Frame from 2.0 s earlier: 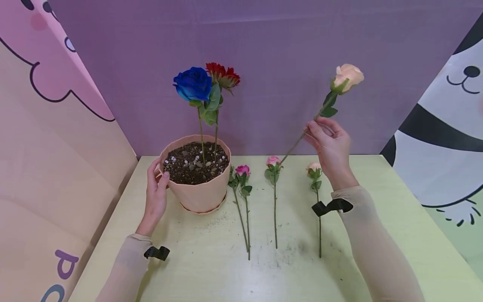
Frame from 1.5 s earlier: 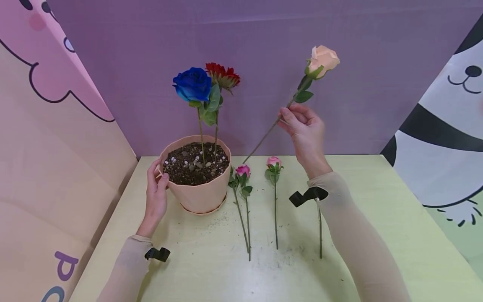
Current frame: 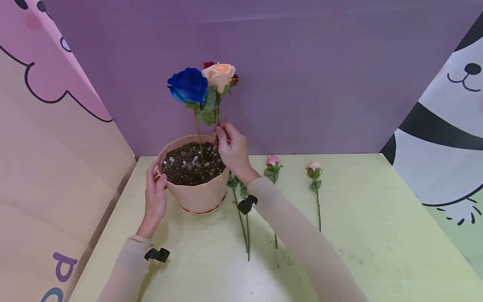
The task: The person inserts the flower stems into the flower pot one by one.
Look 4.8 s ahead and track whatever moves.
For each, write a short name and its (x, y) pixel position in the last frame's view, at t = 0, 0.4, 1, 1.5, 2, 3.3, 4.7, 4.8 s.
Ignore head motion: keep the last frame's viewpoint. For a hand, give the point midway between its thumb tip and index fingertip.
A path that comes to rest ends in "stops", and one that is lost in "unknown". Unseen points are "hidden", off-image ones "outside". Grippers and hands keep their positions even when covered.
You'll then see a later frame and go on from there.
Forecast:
right hand: (225, 129) (221, 131) (220, 132) (229, 130) (240, 128) (303, 148) (321, 190) (321, 190)

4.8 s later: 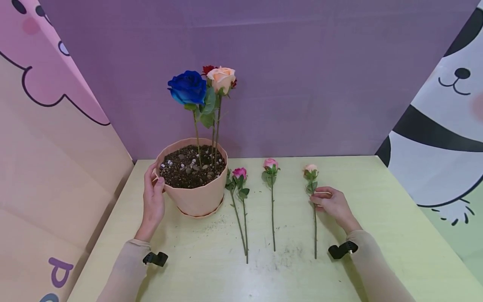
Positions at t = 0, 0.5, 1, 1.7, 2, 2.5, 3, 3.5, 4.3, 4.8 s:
peach rose: (315, 209) (316, 205) (315, 191) (310, 158) (304, 146) (288, 127) (275, 114) (246, 111) (222, 125) (229, 125)
right hand: (318, 192) (321, 189) (322, 177) (317, 153) (310, 143) (292, 129) (276, 121) (247, 118) (226, 138) (231, 139)

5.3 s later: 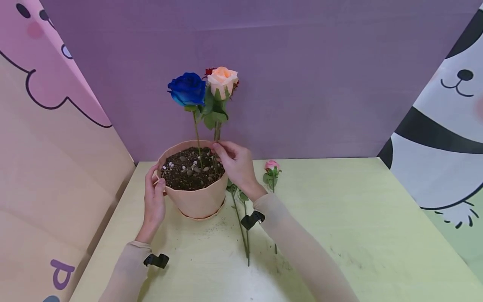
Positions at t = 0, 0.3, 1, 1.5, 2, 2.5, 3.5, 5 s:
peach rose: (218, 126) (229, 126) (222, 117) stops
light pink rose: (274, 190) (274, 190) (274, 190) (274, 190) (274, 190) (274, 190) (274, 190) (272, 202)
right hand: (224, 146) (225, 148) (230, 148) (230, 150) (237, 148) (258, 150) (287, 183) (282, 184)

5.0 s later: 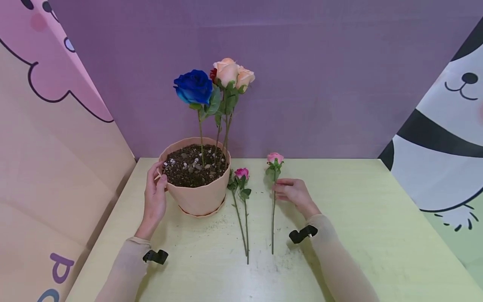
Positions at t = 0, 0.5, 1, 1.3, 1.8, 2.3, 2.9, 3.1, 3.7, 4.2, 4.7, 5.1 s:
light pink rose: (274, 200) (275, 191) (275, 168) (274, 149) (269, 108) (245, 99) (215, 118) (214, 122) (215, 125) (216, 123) stops
right hand: (282, 183) (285, 174) (284, 154) (284, 139) (276, 106) (254, 99) (223, 125) (222, 134) (221, 138) (218, 142) (229, 149) (244, 151)

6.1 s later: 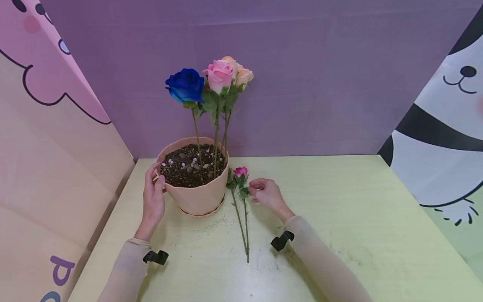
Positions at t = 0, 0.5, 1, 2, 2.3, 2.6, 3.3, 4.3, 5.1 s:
magenta rose: (246, 212) (246, 212) (246, 212) (249, 209) (250, 202) (251, 195) (258, 165) (250, 113) (182, 115)
right hand: (258, 186) (254, 194) (252, 196) (257, 193) (259, 188) (261, 181) (268, 159) (259, 121) (195, 122)

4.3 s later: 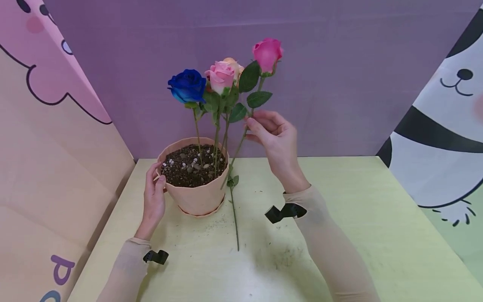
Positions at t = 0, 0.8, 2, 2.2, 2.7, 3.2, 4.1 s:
magenta rose: (251, 113) (184, 115) (161, 145) (166, 138) (160, 138) (154, 141) (154, 141)
right hand: (260, 121) (197, 122) (180, 156) (181, 158) (182, 152) (189, 156) (232, 150)

